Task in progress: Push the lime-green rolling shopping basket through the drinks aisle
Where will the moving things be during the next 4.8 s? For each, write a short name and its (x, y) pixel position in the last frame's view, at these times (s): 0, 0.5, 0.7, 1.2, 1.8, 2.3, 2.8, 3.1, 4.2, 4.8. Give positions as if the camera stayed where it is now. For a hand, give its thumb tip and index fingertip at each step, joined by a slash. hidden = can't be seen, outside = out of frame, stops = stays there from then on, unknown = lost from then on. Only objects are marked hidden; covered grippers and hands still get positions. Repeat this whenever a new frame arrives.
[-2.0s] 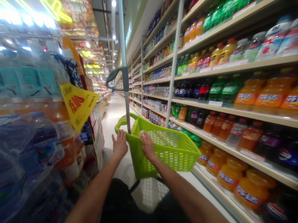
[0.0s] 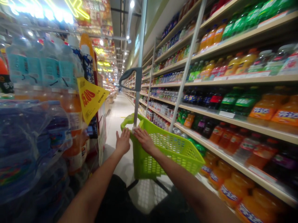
small white wipe: (134, 129) (133, 154) (137, 135) (137, 147) (144, 140) (149, 152) (157, 155) (165, 145) (180, 158) (189, 162)
left hand: (127, 142)/(130, 131) (126, 142)/(130, 131) (127, 142)/(130, 131) (130, 157)/(133, 145) (134, 162)/(136, 149) (140, 165)/(142, 152) (152, 166)/(154, 152) (157, 164)/(159, 151) (175, 170)/(177, 158) (184, 171)/(186, 160)
right hand: (139, 138)/(133, 134) (137, 158)/(132, 155) (140, 148)/(135, 143) (141, 156)/(136, 151) (147, 151)/(142, 144) (153, 160)/(147, 154) (160, 163)/(154, 157) (168, 156)/(162, 148) (183, 169)/(177, 160) (192, 173)/(186, 164)

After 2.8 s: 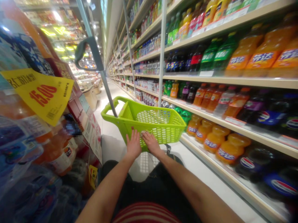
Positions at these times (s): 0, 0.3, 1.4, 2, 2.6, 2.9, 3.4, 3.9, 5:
small white wipe: (143, 134) (148, 123) (163, 130) (172, 131) (181, 132) (182, 132) (172, 125) (166, 130) (152, 128)
left hand: (139, 145)/(139, 133) (143, 142)/(143, 130) (160, 143)/(161, 131) (167, 141)/(169, 131) (171, 143)/(174, 132) (171, 144)/(173, 133) (164, 142)/(166, 131) (158, 142)/(160, 131) (146, 140)/(147, 130)
right hand: (147, 140)/(141, 136) (152, 132)/(146, 127) (167, 139)/(161, 133) (175, 140)/(169, 134) (186, 141)/(180, 134) (185, 139)/(180, 133) (176, 134)/(170, 127) (169, 138)/(164, 131) (154, 136)/(148, 131)

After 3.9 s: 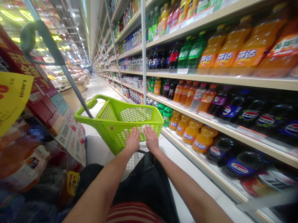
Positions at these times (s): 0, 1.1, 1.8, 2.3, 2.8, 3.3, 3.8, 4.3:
small white wipe: (144, 128) (131, 128) (126, 130) (119, 126) (115, 135) (115, 131) (115, 128) (112, 132)
left hand: (137, 141)/(139, 130) (125, 140)/(126, 130) (118, 142)/(121, 131) (113, 141)/(114, 130) (115, 134)/(118, 135) (113, 143)/(113, 135) (106, 145)/(107, 135) (103, 145)/(104, 134)
right hand: (148, 136)/(143, 129) (134, 136)/(128, 131) (129, 138)/(124, 134) (124, 133)/(117, 129) (115, 140)/(114, 129) (119, 130)/(114, 125) (115, 137)/(110, 133) (112, 141)/(108, 138)

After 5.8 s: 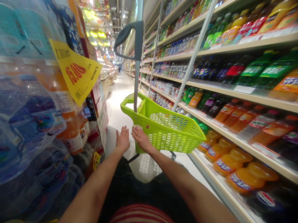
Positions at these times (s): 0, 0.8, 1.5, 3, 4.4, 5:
lime-green rolling shopping basket: (159, 128) (160, 126) (160, 126) (168, 128) (155, 130) (154, 130)
small white wipe: (136, 128) (144, 125) (160, 120) hidden (184, 137) (194, 142)
left hand: (126, 139)/(127, 129) (133, 136)/(135, 125) (141, 126)/(144, 116) (169, 129)/(175, 115) (140, 135)/(146, 124) (140, 136)/(145, 124)
right hand: (135, 136)/(131, 133) (143, 134)/(138, 129) (157, 123)/(155, 118) unknown

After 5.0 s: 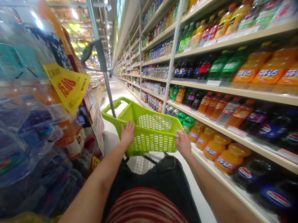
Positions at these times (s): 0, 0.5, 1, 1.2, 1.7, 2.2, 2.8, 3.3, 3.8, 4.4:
small white wipe: (178, 133) (176, 134) (169, 131) (167, 131) (164, 130) (156, 128) (153, 127) (149, 126) (142, 123) (141, 121)
right hand: (178, 137)/(176, 131) (174, 138)/(173, 131) (168, 137)/(165, 130) (167, 137)/(165, 130) (163, 136)/(162, 129) (156, 134)/(153, 127) (153, 133)/(150, 126) (150, 133)/(146, 125) (145, 130)/(141, 124) (142, 129)/(139, 122)

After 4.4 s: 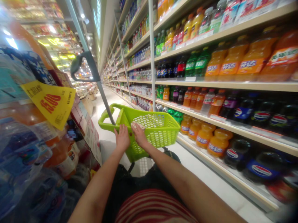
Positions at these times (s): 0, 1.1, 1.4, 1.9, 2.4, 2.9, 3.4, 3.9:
small white wipe: (134, 125) (130, 125) (138, 127) (125, 125) (124, 123) (113, 89) (118, 110) (128, 130)
left hand: (127, 136)/(126, 126) (126, 137)/(125, 126) (123, 136)/(121, 124) (121, 134)/(120, 123) (122, 133)/(120, 123) (120, 134)/(118, 122) (120, 135)/(118, 123) (121, 137)/(120, 125)
right hand: (136, 132)/(131, 127) (133, 132)/(128, 126) (140, 130)/(137, 125) (126, 127)/(123, 123) (124, 127)/(124, 119) (117, 100)/(109, 96) (120, 119)/(115, 117) (130, 138)/(124, 135)

